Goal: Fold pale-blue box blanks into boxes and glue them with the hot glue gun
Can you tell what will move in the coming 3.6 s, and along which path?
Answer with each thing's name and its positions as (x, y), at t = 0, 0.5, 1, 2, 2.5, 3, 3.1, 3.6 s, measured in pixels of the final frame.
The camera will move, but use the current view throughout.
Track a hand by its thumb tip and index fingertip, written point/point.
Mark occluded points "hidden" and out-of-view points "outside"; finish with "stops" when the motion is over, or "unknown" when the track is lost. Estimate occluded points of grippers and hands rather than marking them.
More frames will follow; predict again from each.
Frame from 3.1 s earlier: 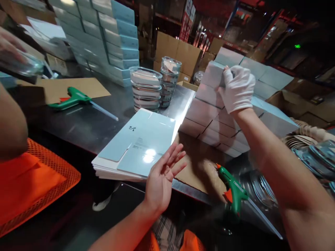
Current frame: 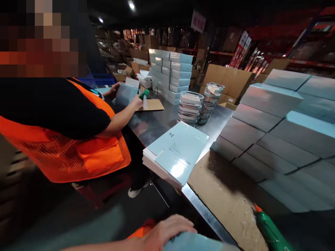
green hot glue gun: (272, 231) (272, 231) (272, 231) outside outside outside outside outside
pale-blue box: (196, 243) outside outside outside outside outside outside outside
left hand: outside/(198, 237) outside/(200, 250) outside outside/(205, 241) outside (198, 248)/(198, 237) (196, 241)/(195, 231) outside

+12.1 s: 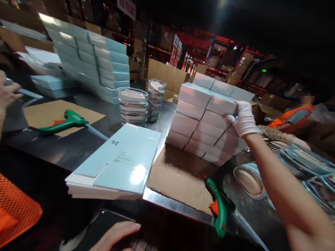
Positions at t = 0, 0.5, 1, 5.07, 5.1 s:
pale-blue box: (119, 158) (141, 181) (173, 217) (178, 240) (177, 240)

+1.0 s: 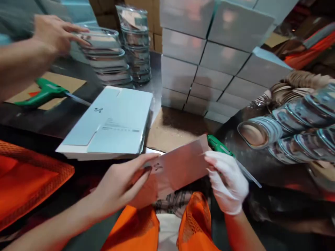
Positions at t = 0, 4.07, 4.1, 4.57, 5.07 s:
green hot glue gun: (220, 146) hidden hidden (217, 153) (216, 150)
pale-blue box: (170, 171) (181, 184) (180, 184) (179, 186) (184, 194)
left hand: (147, 173)/(154, 157) (174, 178)/(171, 170) (173, 178)/(170, 170) (169, 184)/(167, 174) (171, 185)/(163, 161)

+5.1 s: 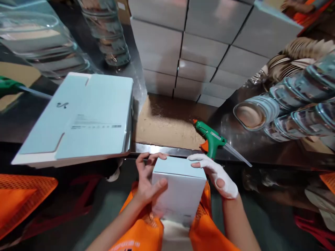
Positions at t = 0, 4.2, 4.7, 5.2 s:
pale-blue box: (178, 188) (183, 183) (181, 180) (179, 177)
glass container with lid: hidden (190, 163) (184, 165) (178, 167)
right hand: (216, 183)/(192, 166) (233, 183)/(218, 144) unknown

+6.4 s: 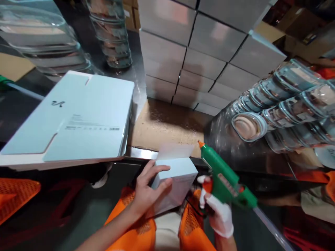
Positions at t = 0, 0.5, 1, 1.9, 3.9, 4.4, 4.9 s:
green hot glue gun: (226, 181) hidden hidden (211, 148) stops
pale-blue box: (174, 180) (172, 181) (171, 181) (174, 189) (276, 34) (275, 31) (272, 31)
left hand: (169, 175)/(168, 170) (172, 179)/(171, 173) (164, 177)/(162, 171) (162, 181)/(159, 169) unknown

